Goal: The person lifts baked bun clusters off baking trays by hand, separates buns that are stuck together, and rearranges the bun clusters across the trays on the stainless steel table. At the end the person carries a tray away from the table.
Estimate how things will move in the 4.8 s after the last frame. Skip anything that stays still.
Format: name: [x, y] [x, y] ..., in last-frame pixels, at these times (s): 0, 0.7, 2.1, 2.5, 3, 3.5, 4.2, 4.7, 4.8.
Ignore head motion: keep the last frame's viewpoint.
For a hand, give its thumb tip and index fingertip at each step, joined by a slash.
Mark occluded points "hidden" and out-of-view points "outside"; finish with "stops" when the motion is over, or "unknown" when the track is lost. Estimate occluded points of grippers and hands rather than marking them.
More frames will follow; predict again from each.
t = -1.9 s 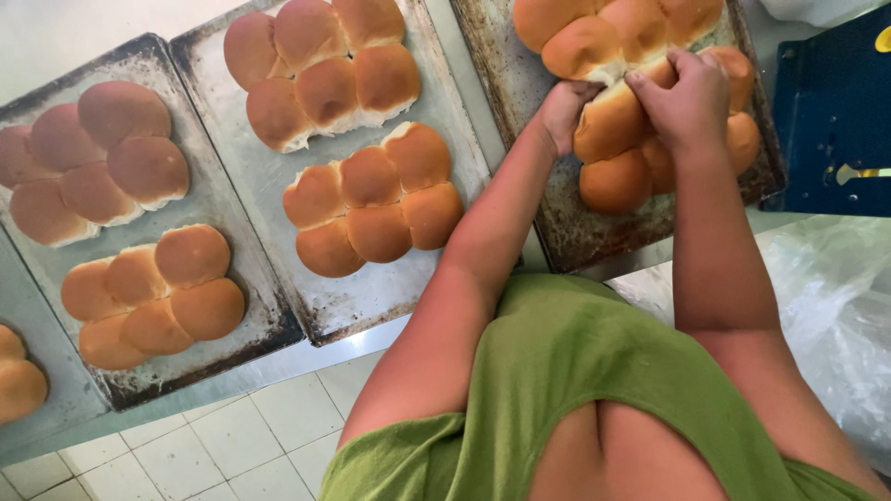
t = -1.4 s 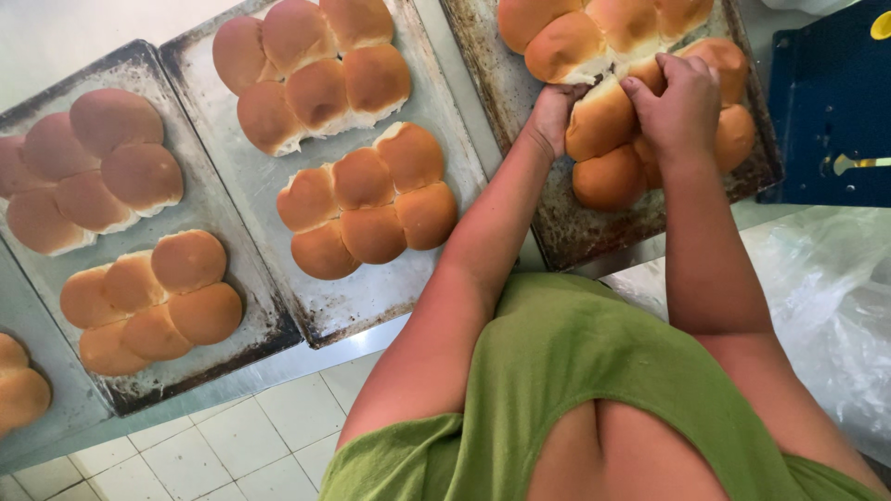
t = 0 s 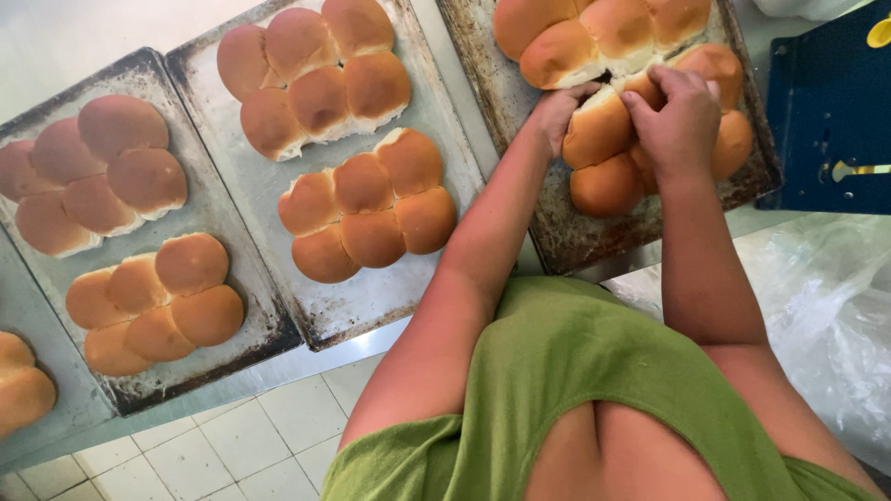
cluster of six baked buns: [599, 28] [599, 28] [599, 28] [599, 28] [599, 28] [608, 10] outside [582, 7] [582, 7]
left hand: [610, 67]/[625, 62] [631, 64]/[651, 69] [631, 72]/[646, 74] [628, 76]/[644, 83] [604, 74]/[616, 71] [538, 15]/[547, 18] outside [514, 48]/[496, 31] [547, 117]/[529, 90]
right hand: [630, 97]/[656, 63] [666, 61]/[662, 55] [676, 68]/[649, 60] [676, 65]/[642, 53] [727, 21]/outside outside outside outside [732, 15]/outside

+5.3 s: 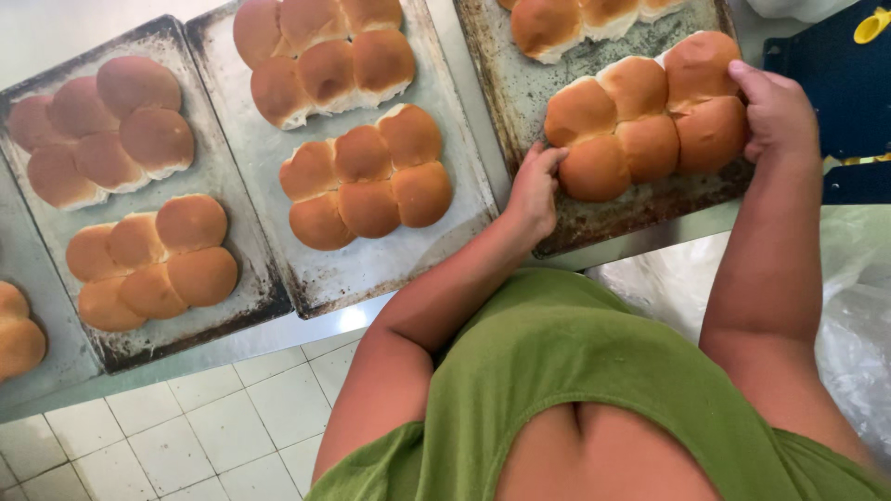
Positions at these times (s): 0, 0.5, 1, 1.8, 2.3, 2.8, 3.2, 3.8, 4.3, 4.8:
cluster of six baked buns: [646, 118] [648, 110] [635, 108] [619, 104] stops
left hand: [565, 147]/[557, 139] [573, 120]/[558, 109] [549, 119]/[535, 100] [537, 135]/[515, 119] [393, 229]/[398, 207] [193, 419]/[225, 432] [138, 490]/[150, 478] outside [23, 363]/[42, 361] outside
right hand: [738, 62]/[726, 66] [720, 81]/[737, 37] [729, 62]/[752, 29] [765, 17]/[761, 26] [532, 108]/[519, 88] [252, 379]/[264, 367] [180, 414]/[164, 410] [124, 380]/[106, 372] [101, 395]/[97, 386] [160, 499]/[166, 499]

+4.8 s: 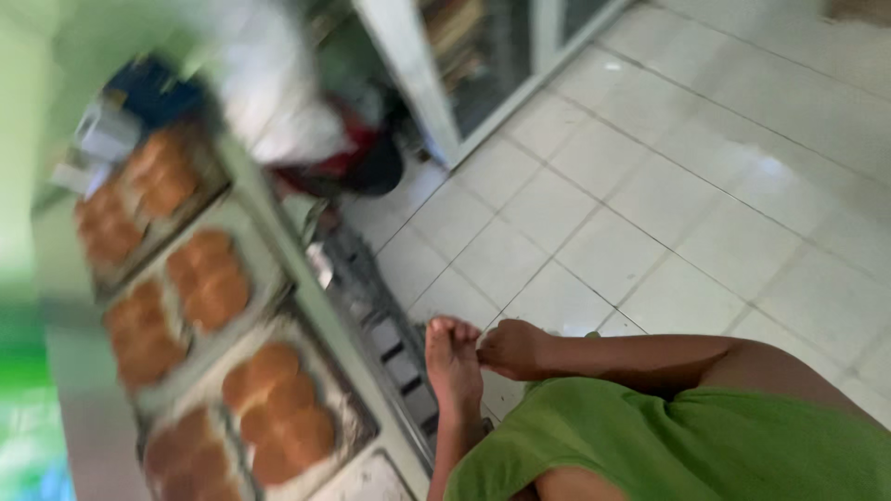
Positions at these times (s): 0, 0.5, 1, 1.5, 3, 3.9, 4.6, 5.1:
left hand: [433, 325]/[448, 331] [568, 304]/[556, 320] [838, 266]/[809, 227] [591, 294]/[578, 267] outside outside outside outside
right hand: [487, 367]/[493, 364] [623, 343]/[637, 332] [853, 244]/[825, 204] [601, 294]/[559, 295] [407, 452]/[373, 446] [390, 500]/[359, 495] [409, 494]/outside [395, 448]/[368, 463]

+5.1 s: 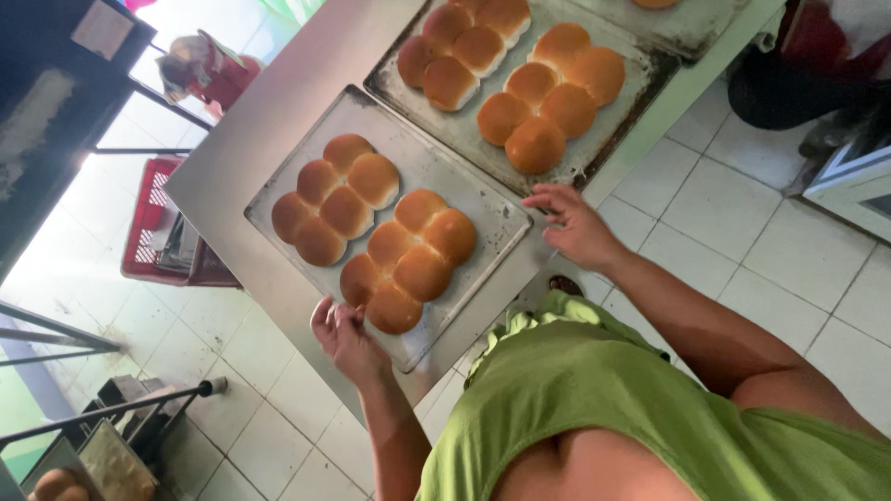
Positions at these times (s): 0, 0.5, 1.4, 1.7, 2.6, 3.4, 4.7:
left hand: [345, 311]/[330, 301] [493, 244]/[497, 233] [534, 221]/[510, 220] [525, 229]/[505, 223] [544, 233]/[521, 221] [535, 235]/[520, 222] [505, 327]/[519, 334]
right hand: [548, 233]/[530, 208] [670, 165]/[676, 133] [695, 80]/[691, 71] [692, 84]/[688, 75] [710, 55]/[715, 49] [676, 78]/[674, 67] [531, 119]/[516, 121]

